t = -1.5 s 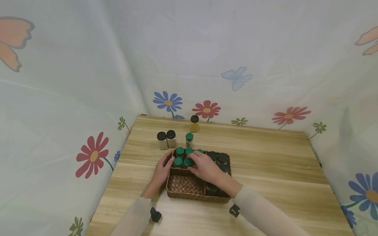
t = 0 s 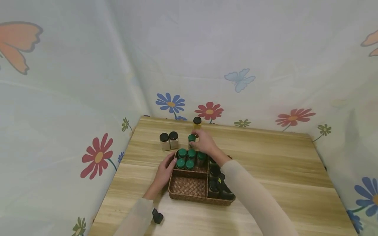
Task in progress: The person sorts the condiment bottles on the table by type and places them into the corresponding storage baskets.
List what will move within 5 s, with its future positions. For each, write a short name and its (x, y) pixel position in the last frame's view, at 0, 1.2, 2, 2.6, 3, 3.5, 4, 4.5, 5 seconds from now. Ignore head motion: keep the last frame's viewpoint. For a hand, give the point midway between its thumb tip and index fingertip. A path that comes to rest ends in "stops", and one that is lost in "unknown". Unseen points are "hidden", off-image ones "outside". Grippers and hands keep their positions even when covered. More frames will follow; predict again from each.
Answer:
green-capped spice bottle: (192, 141) (193, 141) (205, 150) (204, 162) (202, 166) stops
right hand: (187, 137) (189, 136) (203, 143) (201, 158) (198, 164) (196, 164) (201, 163) (230, 159) (227, 160)

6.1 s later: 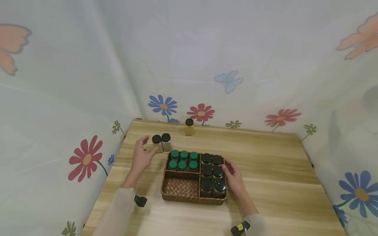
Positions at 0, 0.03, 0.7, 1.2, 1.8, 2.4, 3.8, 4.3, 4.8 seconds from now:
black-lidded jar of beige spice: (157, 144) (157, 144) (158, 143) (152, 145) (154, 159) (172, 178) (171, 181) stops
left hand: (151, 141) (151, 141) (155, 140) (151, 141) (152, 157) (170, 175) (170, 178) (159, 142) (163, 139)

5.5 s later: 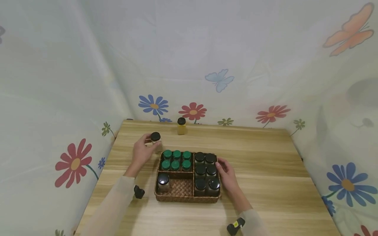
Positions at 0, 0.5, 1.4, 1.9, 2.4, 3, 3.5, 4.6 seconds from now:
black-lidded jar of beige spice: (157, 141) (163, 137) (178, 175) (178, 181) stops
left hand: (154, 138) (161, 136) (177, 173) (176, 180) (176, 181) (175, 178) (179, 149) (179, 120)

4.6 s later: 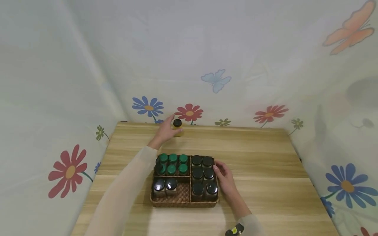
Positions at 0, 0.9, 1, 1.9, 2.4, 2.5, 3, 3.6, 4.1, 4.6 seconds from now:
black-lidded jar of yellow spice: (177, 127) (178, 135) (179, 135) (180, 132) (181, 158) (181, 162) (183, 178) (183, 185) stops
left hand: (175, 122) (177, 131) (177, 132) (179, 132) (180, 157) (180, 161) (182, 176) (182, 184) stops

